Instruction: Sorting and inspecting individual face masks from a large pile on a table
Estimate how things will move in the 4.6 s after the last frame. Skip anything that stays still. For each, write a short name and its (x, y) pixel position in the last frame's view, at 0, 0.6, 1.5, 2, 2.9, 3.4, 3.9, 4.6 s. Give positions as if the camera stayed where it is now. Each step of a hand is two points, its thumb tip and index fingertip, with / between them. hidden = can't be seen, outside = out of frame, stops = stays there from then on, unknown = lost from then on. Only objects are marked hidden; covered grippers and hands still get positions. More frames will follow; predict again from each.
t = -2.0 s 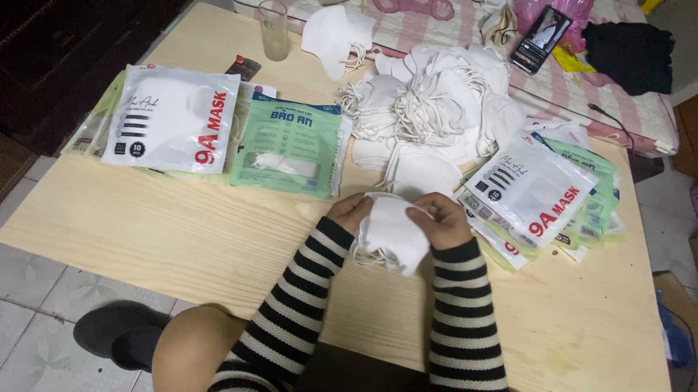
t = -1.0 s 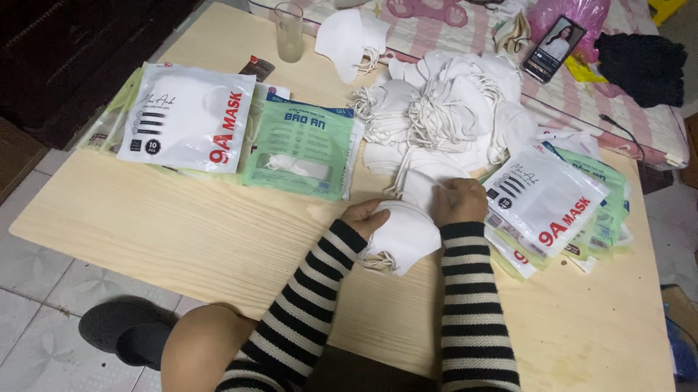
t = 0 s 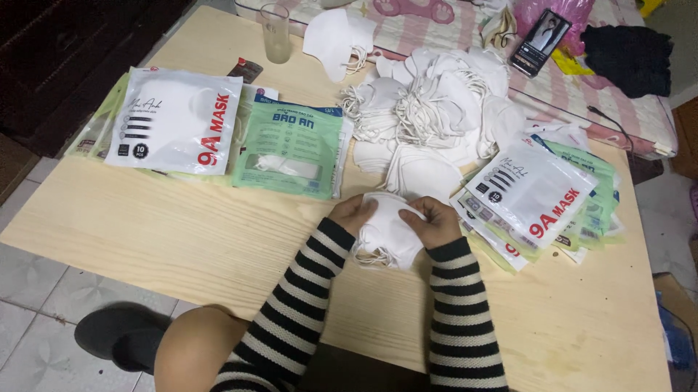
white face mask: (424, 174) (421, 174) (404, 229) (392, 226) hidden hidden hidden hidden
white face mask: hidden hidden (424, 172) (424, 172) (421, 175) (421, 183) (446, 175) (399, 226)
right hand: (400, 212)/(405, 210) (420, 187)/(438, 156) (414, 213)/(419, 204) (414, 195)/(413, 200) (423, 187)/(444, 167) (440, 179)/(441, 179) (484, 169)/(488, 171) (421, 205)/(422, 200)

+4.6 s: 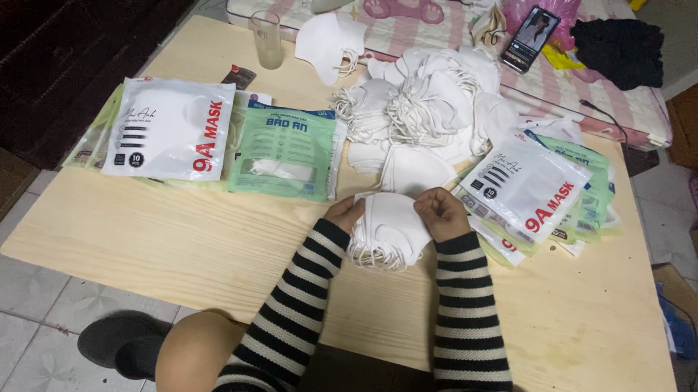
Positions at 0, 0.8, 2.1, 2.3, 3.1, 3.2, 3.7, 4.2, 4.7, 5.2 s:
white face mask: (417, 170) (417, 170) (413, 176) (416, 178) (390, 225) hidden hidden hidden hidden hidden
white face mask: hidden hidden hidden hidden (409, 171) (409, 171) (411, 173) (433, 180) (392, 225) hidden
left hand: (364, 195)/(368, 195) (363, 199)/(369, 200) (370, 213)/(379, 212) (368, 213)/(378, 209) (364, 206)/(365, 214) (366, 207)/(367, 216) (369, 208)/(368, 217) (364, 205)/(366, 213) (368, 197)/(372, 206) (368, 206)/(369, 209)
right hand: (416, 203)/(417, 198) (409, 207)/(407, 203) (437, 177)/(442, 165) (447, 177)/(445, 173) (426, 182)/(434, 176) (420, 181)/(437, 164) (413, 184)/(441, 154) (453, 181)/(457, 181) (407, 216)/(411, 217) (413, 188)/(436, 165)

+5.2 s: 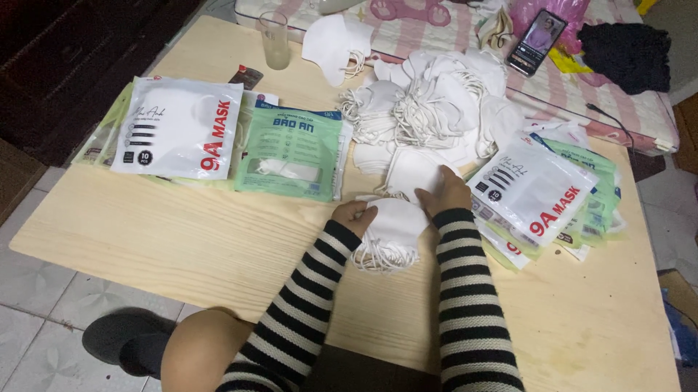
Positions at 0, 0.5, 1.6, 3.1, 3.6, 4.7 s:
white face mask: (417, 173) (418, 173) (394, 216) hidden hidden hidden
white face mask: hidden hidden (421, 168) (421, 210) (395, 220) hidden
white face mask: hidden hidden hidden (423, 166) (423, 166) (440, 175)
left hand: (374, 207)/(375, 210) (378, 202)/(382, 194) (367, 197)/(372, 200) (371, 201)/(372, 200) (374, 203)/(375, 202) (375, 205)/(375, 205)
right hand: (420, 189)/(442, 167) (418, 190)/(443, 172) (415, 204)/(418, 204) (439, 193)/(445, 187) (421, 185)/(423, 188) (474, 169)/(482, 164)

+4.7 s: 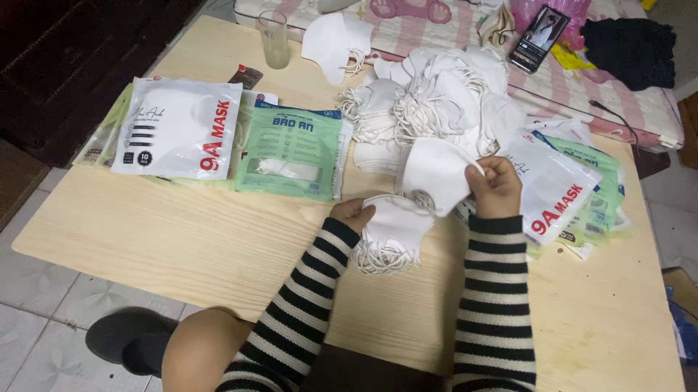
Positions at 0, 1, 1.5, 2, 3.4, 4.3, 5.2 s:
stack of white face masks: (392, 231) (398, 234) (410, 234) (407, 244) (395, 242) (381, 247) (400, 246)
white face mask: (438, 174) (402, 224) hidden hidden hidden hidden hidden
small bunch of white face masks: hidden (423, 176) (436, 180) (469, 219) (450, 261) hidden hidden
left hand: (374, 205)/(375, 205) (376, 211)/(375, 208) (395, 215)/(388, 195) (395, 225)/(402, 216) (375, 227)/(386, 217) (377, 209)/(379, 216) (370, 211)/(378, 211)
right hand: (473, 168)/(481, 163) (430, 177)/(449, 160) (462, 173)/(469, 172) (502, 211)/(512, 206) (468, 263)/(476, 255) (439, 227)/(444, 222) (445, 229)/(449, 225)

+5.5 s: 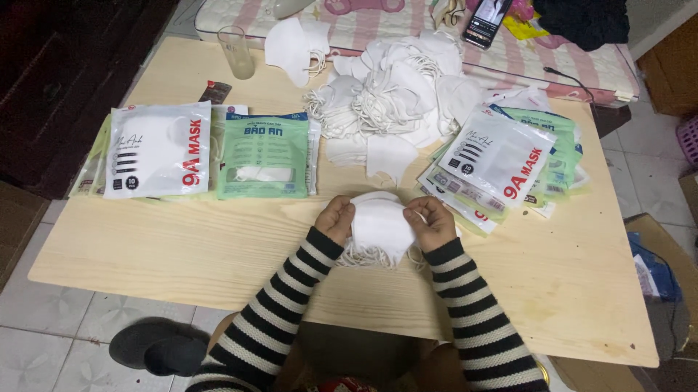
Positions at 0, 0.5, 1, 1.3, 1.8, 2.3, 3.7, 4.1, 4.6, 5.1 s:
stack of white face masks: (377, 229) (369, 223) (368, 224) (367, 229) (372, 239) (380, 243) (369, 237) (375, 238) stops
small bunch of white face masks: hidden (420, 235) (418, 234) (433, 230) (400, 249) (388, 241) hidden hidden hidden hidden
left hand: (349, 206)/(355, 205) (342, 199)/(350, 197) (344, 196)/(349, 199) (346, 200)/(353, 199) (366, 212)/(376, 213) (363, 210)/(371, 219) (352, 201)/(361, 206) (361, 212)/(365, 210) (356, 209)/(355, 192) (363, 210)/(366, 209)
right hand: (408, 208)/(409, 205) (422, 219)/(430, 200) (427, 222)/(433, 211) (444, 218)/(449, 207) (408, 230)/(408, 216) (401, 222)/(406, 211) (414, 209)/(416, 204) (387, 203)/(388, 203) (390, 155)/(422, 132) (424, 162)/(428, 160)

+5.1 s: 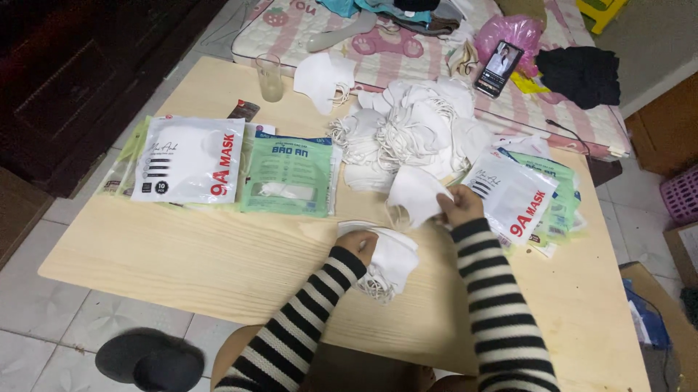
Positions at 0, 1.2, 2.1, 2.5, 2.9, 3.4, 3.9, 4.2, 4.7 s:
stack of white face masks: (389, 261) (392, 201) (399, 190) stops
white face mask: (417, 195) (335, 206) (349, 224) (353, 226) (374, 248) hidden hidden hidden hidden
white face mask: hidden hidden (400, 206) (408, 229) (389, 252) (383, 257) (372, 243) stops
left hand: (375, 237)/(378, 236) (315, 197)/(324, 202) (326, 207)/(338, 207) (339, 212)/(347, 212) (358, 226)/(369, 227) (368, 230)/(378, 229) (353, 223)/(363, 220) stops
right hand: (437, 195)/(442, 194) (402, 207)/(412, 186) (404, 210)/(412, 192) (414, 221)/(420, 218) (404, 246)/(410, 232) (392, 247)/(399, 234) (401, 217)/(419, 193) (405, 217)/(418, 201) (411, 208)/(416, 193)

